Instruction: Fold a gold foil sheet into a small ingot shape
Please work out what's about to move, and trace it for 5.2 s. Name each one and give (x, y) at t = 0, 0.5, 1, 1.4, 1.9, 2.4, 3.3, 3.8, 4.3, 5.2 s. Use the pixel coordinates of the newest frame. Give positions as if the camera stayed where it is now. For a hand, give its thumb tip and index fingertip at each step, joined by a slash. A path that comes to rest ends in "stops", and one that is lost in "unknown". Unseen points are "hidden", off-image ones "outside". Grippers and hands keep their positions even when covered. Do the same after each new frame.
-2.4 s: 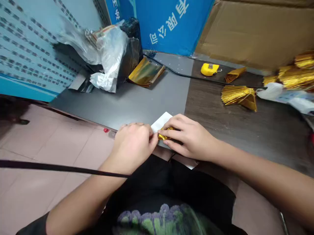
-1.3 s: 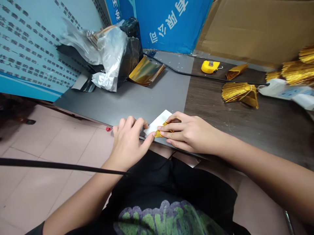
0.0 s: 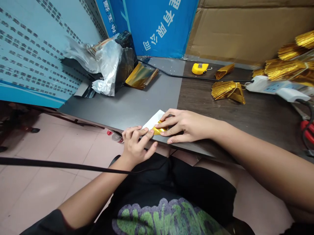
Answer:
left hand: (153, 141)/(153, 133) (153, 141)/(152, 130) (151, 141)/(152, 130) (152, 141)/(153, 130) (153, 141)/(153, 130) (152, 141)/(155, 130) (155, 136)/(157, 134) (156, 132)/(161, 124) (156, 132)/(160, 126) (143, 126)/(147, 125)
right hand: (168, 144)/(163, 139) (165, 141)/(157, 136) (164, 138)/(159, 136) (164, 139)/(158, 136) (168, 143)/(165, 141) (165, 137)/(160, 136) (160, 134)/(160, 135) (162, 134)/(162, 136) (158, 135)/(162, 135) (158, 135)/(162, 134)

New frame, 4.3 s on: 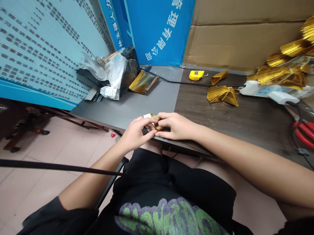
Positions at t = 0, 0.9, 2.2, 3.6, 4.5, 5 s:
gold foil sheet with white backing: (152, 122) (152, 124) (155, 125) (164, 119) (170, 121) (171, 120)
left hand: (154, 131)/(158, 125) (142, 125)/(146, 125) (156, 139)/(160, 134) (162, 115)/(164, 119) (168, 123)/(177, 115) (169, 122)/(177, 117)
right hand: (156, 133)/(159, 133) (156, 133)/(159, 133) (163, 133)/(164, 132) (174, 122)/(171, 125) (178, 112)/(178, 112) (180, 112)/(180, 111)

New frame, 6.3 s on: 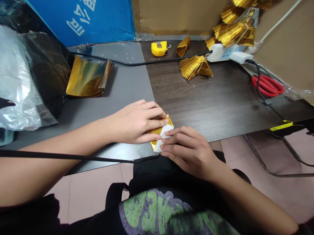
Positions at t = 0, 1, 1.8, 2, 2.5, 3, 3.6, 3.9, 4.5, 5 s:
left hand: (161, 138)/(166, 124) (158, 143)/(163, 128) stops
right hand: (163, 151)/(162, 150) (162, 144)/(162, 145) (161, 154)/(157, 150) (162, 153)/(158, 149) (158, 154)/(158, 150) (160, 147)/(161, 153) (159, 145)/(161, 153) (159, 148)/(161, 153) (159, 146)/(162, 153) (162, 154)/(158, 150)

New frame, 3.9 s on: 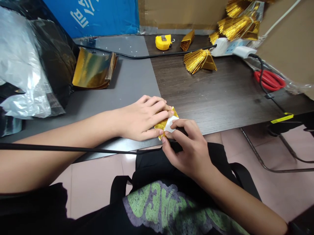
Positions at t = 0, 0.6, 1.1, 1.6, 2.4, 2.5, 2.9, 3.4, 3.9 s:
gold foil sheet with white backing: (167, 123) (166, 124) (167, 123) (166, 122) (170, 119) (171, 118) (170, 119) (172, 119) (175, 132)
left hand: (165, 133)/(169, 118) (164, 133)/(170, 118) (164, 132)/(170, 118) (165, 133)/(166, 116) (159, 131)/(154, 131) (160, 137)/(154, 131) (161, 137)/(156, 129) (165, 140)/(161, 132) (162, 146)/(164, 140)
right hand: (166, 137)/(168, 141) (165, 135)/(168, 141) (168, 143)/(165, 138) (176, 142)/(164, 133) (167, 143)/(159, 127) (167, 141)/(160, 127) (177, 134)/(172, 121) (186, 122)/(180, 124) (194, 142)/(186, 141)

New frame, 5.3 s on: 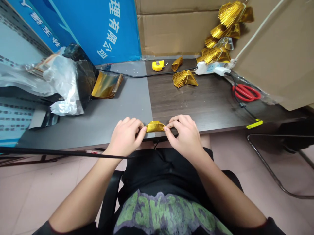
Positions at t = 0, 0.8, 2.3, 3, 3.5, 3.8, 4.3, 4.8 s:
left hand: (145, 128)/(140, 132) (146, 127)/(139, 134) (136, 130)/(132, 137) (147, 134)/(145, 131) (148, 133)/(149, 124) (148, 133)/(149, 125) (149, 131)/(148, 125) (147, 129)/(145, 128)
right hand: (166, 127)/(168, 130) (166, 125)/(168, 128) (153, 140)/(149, 124) (160, 142)/(158, 121) (165, 139)/(165, 120) (165, 135)/(167, 121) (164, 129)/(166, 128) (163, 128)/(166, 126)

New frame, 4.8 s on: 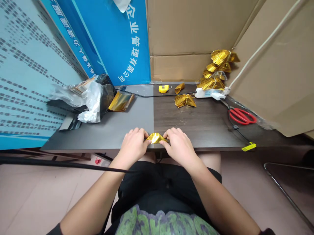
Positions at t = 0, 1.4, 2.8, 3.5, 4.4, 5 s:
gold foil sheet with white backing: (156, 138) (160, 104) (163, 106) (166, 105) hidden hidden
fan-shaped bundle of folded gold ingots: (185, 101) (182, 100) (171, 104) stops
left hand: (148, 140)/(146, 139) (161, 105)/(161, 105) (164, 107)/(161, 108) (166, 107)/(162, 108) (166, 108)/(163, 106) (166, 108)/(162, 108)
right hand: (162, 141)/(164, 139) (182, 106)/(179, 94) (172, 109)/(166, 98) stops

